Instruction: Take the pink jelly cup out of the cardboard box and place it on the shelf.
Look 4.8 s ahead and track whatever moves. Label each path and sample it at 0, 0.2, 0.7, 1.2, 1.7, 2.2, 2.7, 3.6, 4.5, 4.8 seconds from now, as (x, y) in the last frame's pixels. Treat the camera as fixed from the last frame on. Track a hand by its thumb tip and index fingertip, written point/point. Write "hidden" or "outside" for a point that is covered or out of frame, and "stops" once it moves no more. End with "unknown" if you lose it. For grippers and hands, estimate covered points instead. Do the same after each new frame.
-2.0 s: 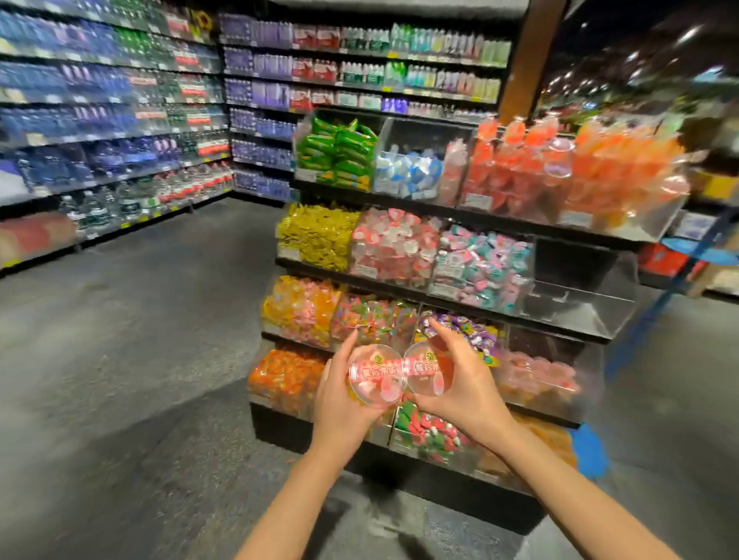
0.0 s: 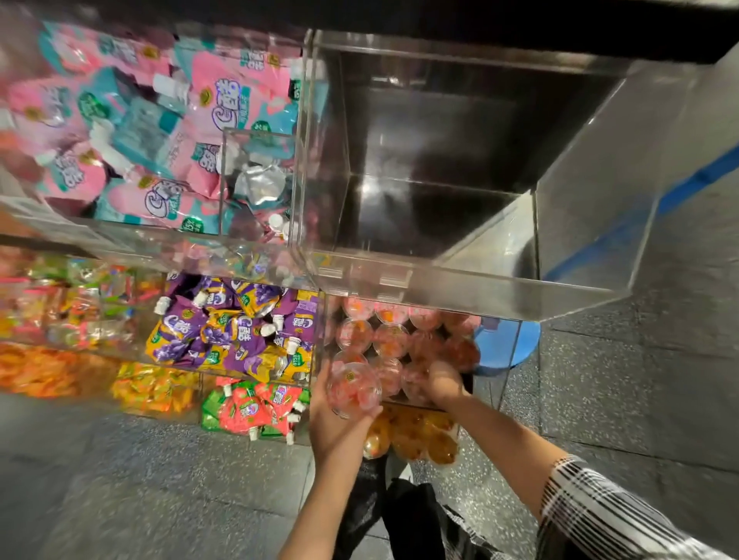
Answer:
pink jelly cup: (354, 389) (363, 389) (419, 402) (467, 369) (458, 384) (456, 383) hidden hidden hidden hidden
left hand: (381, 406)/(330, 357) (391, 408)/(345, 354) (445, 426)/(407, 351) (421, 415)/(402, 357) (378, 405)/(368, 385) (373, 418)/(356, 381) (225, 556)/(220, 503) unknown
right hand: (417, 375)/(421, 363) (424, 374)/(428, 369) (428, 438)/(419, 359) (466, 387)/(459, 343) (444, 383)/(437, 362) (451, 386)/(454, 389) (308, 495)/(314, 471) unknown

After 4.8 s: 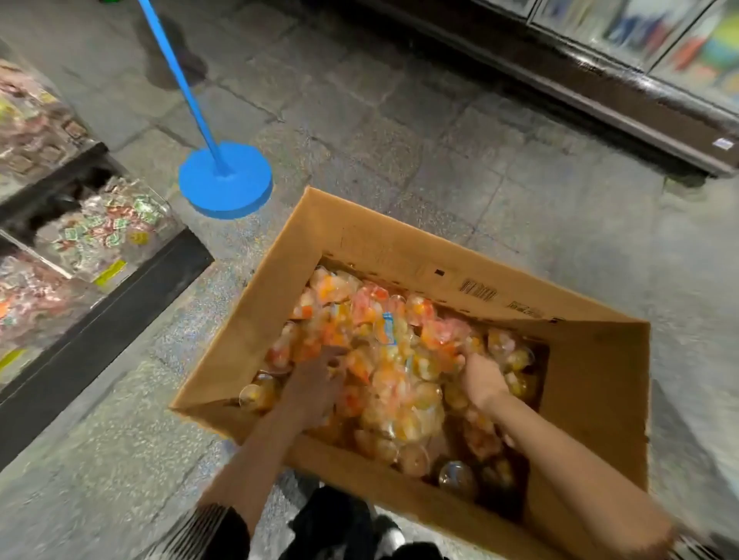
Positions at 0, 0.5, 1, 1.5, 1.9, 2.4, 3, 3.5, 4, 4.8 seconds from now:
pink jelly cup: (450, 339) (429, 335) (381, 358) (354, 362) (359, 367) (471, 353) hidden hidden hidden hidden
pink jelly cup: hidden hidden hidden (391, 391) (390, 389) (536, 373) hidden hidden hidden hidden
left hand: (344, 366)/(348, 349) (348, 367)/(341, 331) (387, 400)/(367, 339) (367, 392)/(349, 345) (369, 402)/(350, 352) (477, 402)/(476, 329) unknown
right hand: (469, 375)/(459, 355) (430, 357)/(436, 320) (387, 381)/(387, 339) (387, 374)/(389, 395) (389, 384)/(395, 386) (501, 409)/(541, 360) unknown

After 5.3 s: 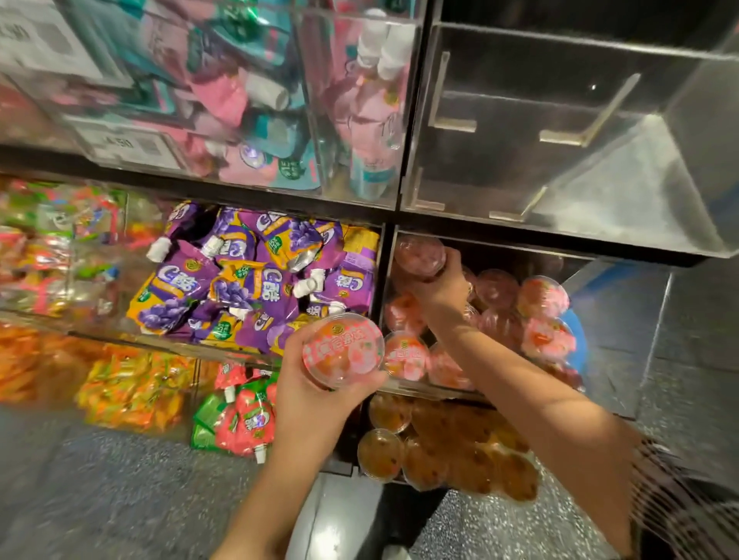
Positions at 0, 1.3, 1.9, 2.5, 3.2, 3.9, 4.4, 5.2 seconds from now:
pink jelly cup: (343, 351) (475, 265) (480, 266) hidden hidden hidden hidden hidden
left hand: (388, 382)/(337, 321) (420, 364)/(417, 298) (397, 373)/(397, 335) unknown
right hand: (399, 277)/(432, 256) (479, 251)/(472, 286) (469, 289)/(466, 290) unknown

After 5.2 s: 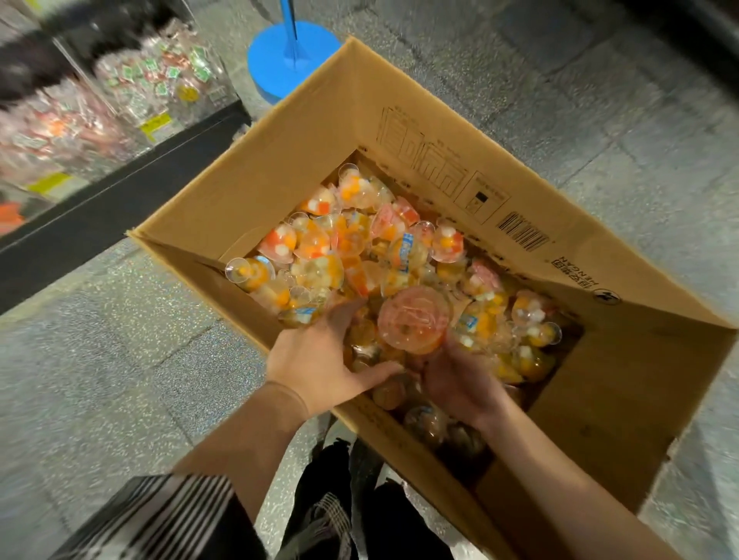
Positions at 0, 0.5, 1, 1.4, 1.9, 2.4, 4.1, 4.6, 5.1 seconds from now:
pink jelly cup: (413, 320) (365, 328) (367, 323) (366, 341) hidden hidden hidden hidden hidden
pink jelly cup: (389, 393) (386, 393) (405, 402) (477, 407) hidden hidden hidden hidden hidden
left hand: (411, 363)/(370, 281) (372, 370)/(341, 308) (376, 348)/(348, 288) (381, 375)/(360, 308) unknown
right hand: (438, 334)/(398, 328) (374, 391)/(383, 376) (402, 386)/(428, 383) (486, 445)/(479, 411) unknown

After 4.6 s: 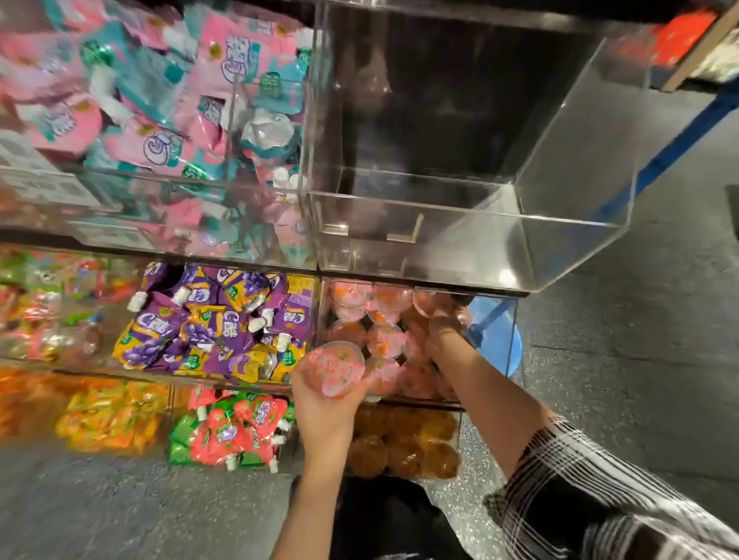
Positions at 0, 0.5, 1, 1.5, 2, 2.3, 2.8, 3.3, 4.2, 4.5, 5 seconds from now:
pink jelly cup: (335, 368) (369, 372) (440, 340) (452, 323) (464, 306) hidden hidden hidden hidden hidden hidden
pink jelly cup: (438, 335) (431, 301) (431, 301) (431, 301) (431, 301) hidden hidden hidden hidden hidden hidden
left hand: (376, 376)/(320, 351) (396, 400)/(354, 355) (410, 365)/(399, 332) unknown

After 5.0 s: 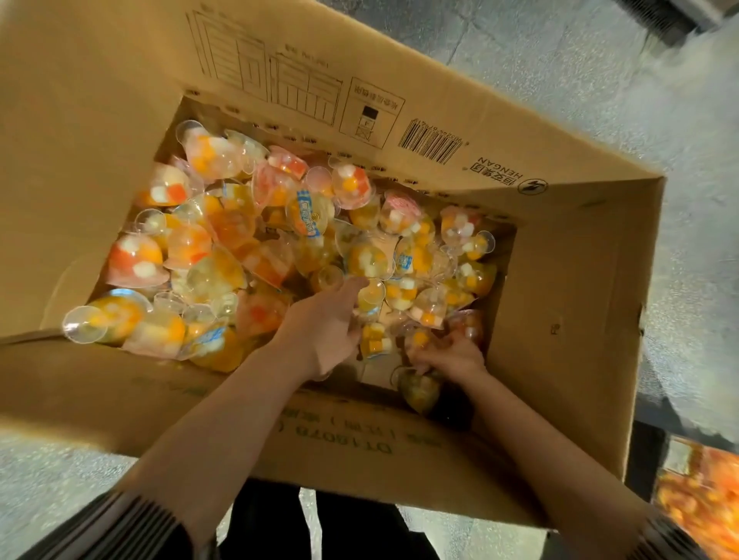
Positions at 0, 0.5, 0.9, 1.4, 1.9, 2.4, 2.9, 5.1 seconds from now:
pink jelly cup: (423, 344) (377, 346) (365, 330) (375, 330) outside hidden hidden outside
pink jelly cup: (465, 327) (465, 327) (465, 327) (429, 324) outside hidden hidden outside
left hand: (364, 321)/(372, 271) (389, 366)/(391, 322) (378, 365)/(369, 296) (393, 379)/(386, 315) outside unknown
right hand: (411, 349)/(429, 338) (426, 326)/(408, 321) (421, 332)/(406, 301) (432, 361)/(429, 303) outside unknown

